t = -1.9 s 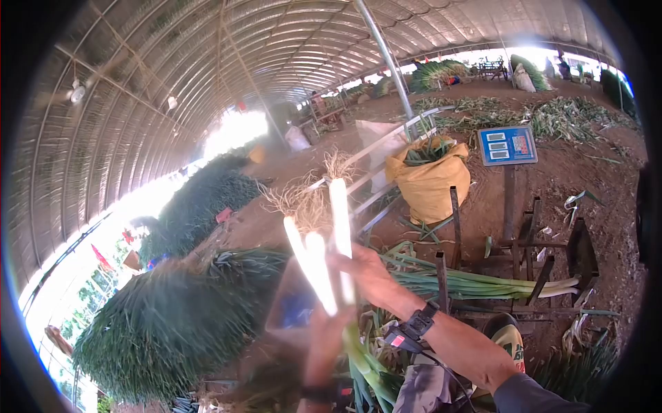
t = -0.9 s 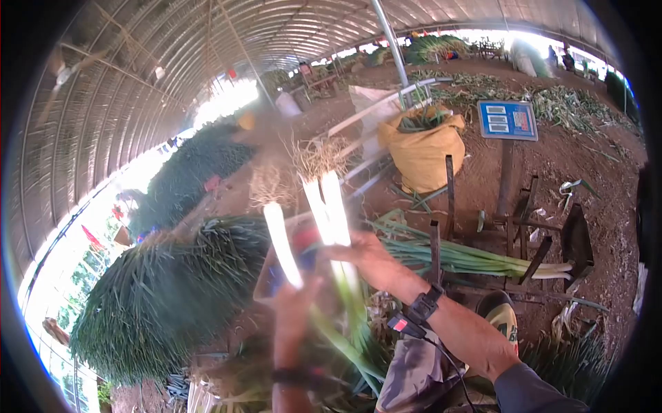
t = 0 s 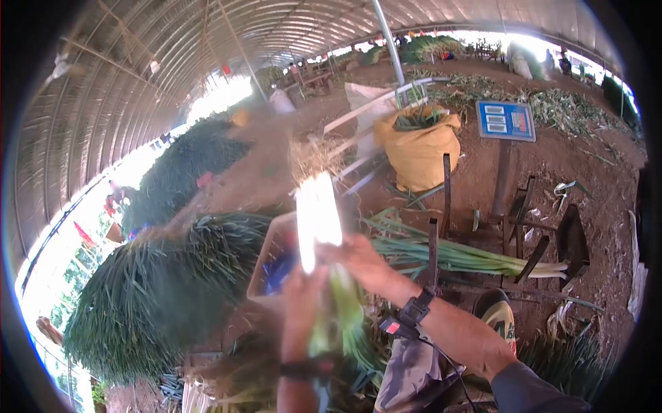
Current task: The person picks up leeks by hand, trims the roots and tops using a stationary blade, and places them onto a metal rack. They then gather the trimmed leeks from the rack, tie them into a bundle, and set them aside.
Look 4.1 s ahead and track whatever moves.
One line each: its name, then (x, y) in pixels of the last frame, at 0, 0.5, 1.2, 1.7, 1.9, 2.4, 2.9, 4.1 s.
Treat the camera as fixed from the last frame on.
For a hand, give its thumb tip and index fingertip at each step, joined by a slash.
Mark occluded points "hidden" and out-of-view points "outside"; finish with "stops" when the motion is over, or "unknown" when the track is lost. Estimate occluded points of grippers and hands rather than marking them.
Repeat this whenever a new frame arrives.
bunch of leeks: (329, 271) (338, 263) (349, 265) (353, 265) (353, 268) (352, 272) (375, 272) (503, 188)
left hand: (323, 269)/(317, 257) (338, 267)/(330, 257) (328, 247)/(332, 234) (370, 318)/(364, 306) (358, 318)/(353, 310) (357, 317)/(354, 309) (386, 319)/(380, 311) (486, 194)/(495, 184)
right hand: (320, 248)/(314, 242) (328, 243)/(324, 241) (342, 245)/(333, 243) (353, 245)/(345, 242) (354, 246)/(345, 244) (353, 245)/(345, 245) (376, 252)/(365, 251) (545, 208)/(548, 179)

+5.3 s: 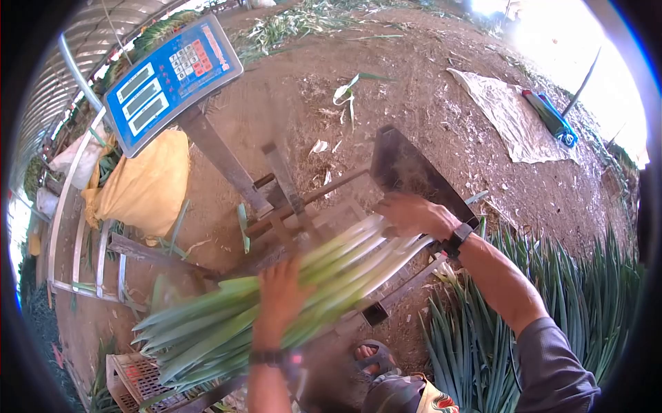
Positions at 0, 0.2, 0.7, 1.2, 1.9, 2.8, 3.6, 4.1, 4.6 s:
bunch of leeks: (295, 281) (290, 280) (289, 285) (277, 286) (257, 309) hidden hidden hidden hidden
left hand: (314, 288)/(296, 256) (310, 290)/(294, 259) (309, 288)/(295, 264) (298, 282)/(282, 259) (241, 349)/(225, 320) outside outside outside outside
right hand: (385, 228)/(378, 212) (381, 236)/(379, 218) (380, 240)/(380, 218) (377, 241)/(380, 215) (396, 235)/(396, 223) outside outside outside outside

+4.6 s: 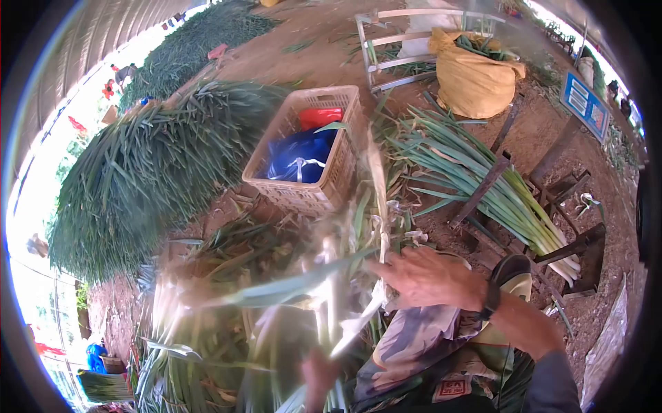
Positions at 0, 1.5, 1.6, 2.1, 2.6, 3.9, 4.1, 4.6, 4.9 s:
bunch of leeks: (329, 346) (344, 354) (344, 346) (354, 361) (357, 368) (318, 287) (339, 290) (356, 299) (366, 298)
left hand: (336, 359)/(323, 353) (357, 371)/(337, 364) (352, 373)/(331, 371) (357, 393)/(337, 382) (354, 404)/(338, 391) (333, 328)/(308, 322) (344, 329)/(320, 323) (355, 338)/(327, 320) (360, 342)/(334, 324)
right hand: (396, 302)/(381, 262) (357, 223)/(361, 229) (378, 180)/(380, 180) (421, 214)/(421, 215) (358, 270)/(356, 266) (382, 245)/(398, 213) (385, 250)/(392, 224) (409, 203)/(407, 196) (406, 188)/(402, 178)

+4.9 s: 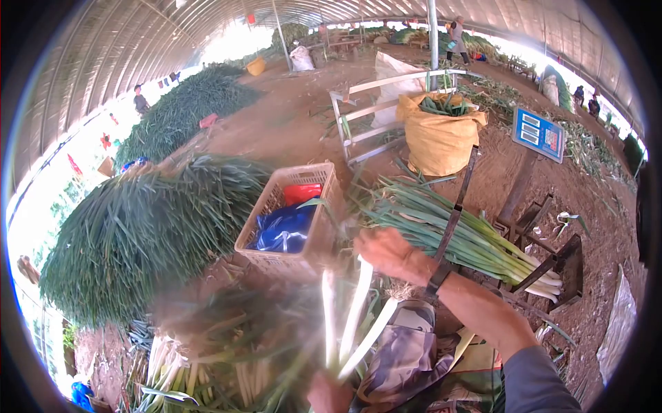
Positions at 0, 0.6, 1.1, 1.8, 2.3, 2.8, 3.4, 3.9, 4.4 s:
bunch of leeks: (344, 341) (337, 343) (335, 339) (333, 335) (318, 308) (327, 289) (346, 293) (372, 295) (380, 294)
right hand: (369, 250)/(365, 242) (355, 267)/(353, 258) unknown

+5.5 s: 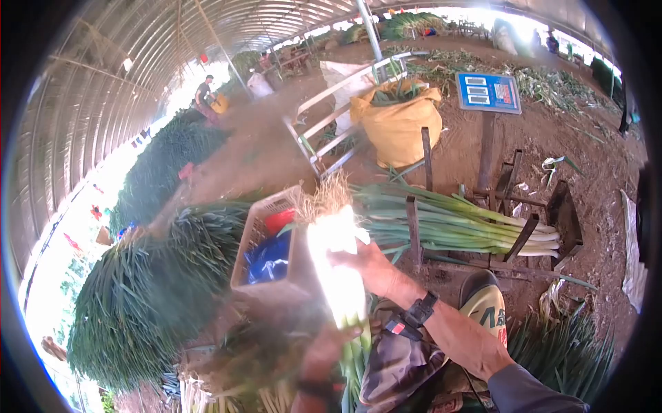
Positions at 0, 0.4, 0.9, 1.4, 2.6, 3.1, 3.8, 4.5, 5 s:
bunch of leeks: (346, 305) (337, 305) (279, 317) (242, 326) (278, 205) (459, 140) (491, 179) (509, 204) (505, 204)
left hand: (361, 329)/(363, 310) (349, 334)/(341, 315) (311, 323)/(297, 310) (261, 332)/(256, 317) (303, 230)/(299, 222) (451, 148)/(454, 130) (488, 181)/(490, 174) (505, 214)/(509, 203) (506, 215)/(510, 204)
right hand: (328, 261)/(324, 244) (306, 268)/(302, 259) (274, 289)/(271, 258) (314, 365)/(318, 346) (437, 308)/(431, 294) (543, 237)/(545, 237) (542, 228)/(542, 228) (544, 225)/(544, 225) (539, 215)/(543, 204)

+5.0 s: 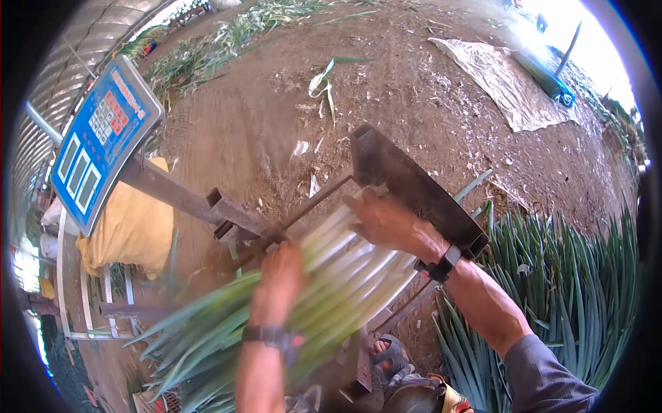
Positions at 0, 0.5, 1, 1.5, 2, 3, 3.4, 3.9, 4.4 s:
bunch of leeks: (284, 268) (266, 285) (263, 291) (265, 291) (261, 293) (260, 302) hidden hidden hidden
left hand: (301, 273)/(293, 249) (280, 293)/(265, 260) (271, 289)/(261, 281) (281, 291)/(275, 285) (211, 301)/(204, 297) (200, 354)/(183, 339) outside outside outside
right hand: (355, 226)/(348, 199) (357, 234)/(348, 204) (363, 242)/(357, 217) (362, 242)/(357, 217) (362, 241)/(356, 217) (364, 238)/(358, 218) (391, 258)/(378, 238) outside outside

